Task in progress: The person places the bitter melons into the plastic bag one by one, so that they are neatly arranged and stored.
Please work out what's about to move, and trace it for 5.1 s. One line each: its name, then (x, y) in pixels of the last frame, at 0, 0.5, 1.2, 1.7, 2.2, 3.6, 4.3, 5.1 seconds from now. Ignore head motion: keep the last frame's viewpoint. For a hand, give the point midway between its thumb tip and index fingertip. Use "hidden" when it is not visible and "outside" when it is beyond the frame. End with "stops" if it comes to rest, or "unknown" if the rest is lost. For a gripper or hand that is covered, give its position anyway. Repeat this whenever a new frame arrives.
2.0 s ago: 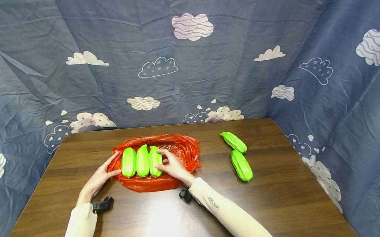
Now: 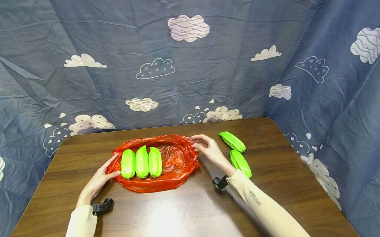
green bitter melon with pointed tip: (233, 142) (233, 142) (233, 142) (233, 142) (233, 142) (235, 140) (235, 138) (228, 136)
right hand: (198, 141) (207, 139) (222, 133) (231, 130) (238, 129) (238, 137) (239, 133) (231, 131)

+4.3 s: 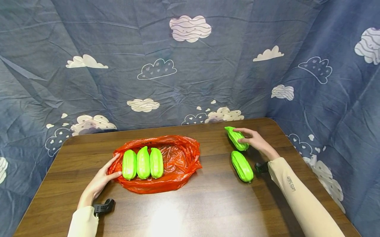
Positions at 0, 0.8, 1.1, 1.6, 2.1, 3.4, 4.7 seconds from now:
green bitter melon with pointed tip: (237, 139) (229, 137) (222, 140) (209, 144) (200, 144) (178, 154) (169, 160)
right hand: (241, 134) (233, 132) (226, 135) (214, 139) (205, 140) (182, 150) (175, 157)

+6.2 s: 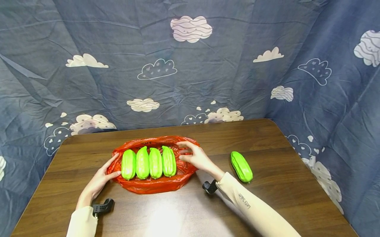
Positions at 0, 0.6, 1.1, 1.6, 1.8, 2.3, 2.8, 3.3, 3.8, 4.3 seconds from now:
green bitter melon: (242, 167) (242, 167) (242, 167) (242, 167) (242, 167) (242, 167) (242, 167) (234, 161) (226, 157) (221, 154)
right hand: (184, 150) (197, 147) (210, 145) (224, 145) (229, 145) (237, 148) (237, 154) (233, 149) (229, 144) (223, 141)

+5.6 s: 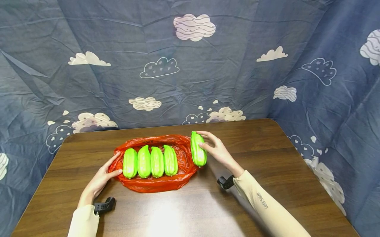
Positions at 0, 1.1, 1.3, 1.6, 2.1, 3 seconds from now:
green bitter melon: (198, 149) (188, 152) (186, 153) (184, 156) stops
right hand: (203, 137) (191, 143) (190, 144) (188, 146) (187, 148) (188, 151)

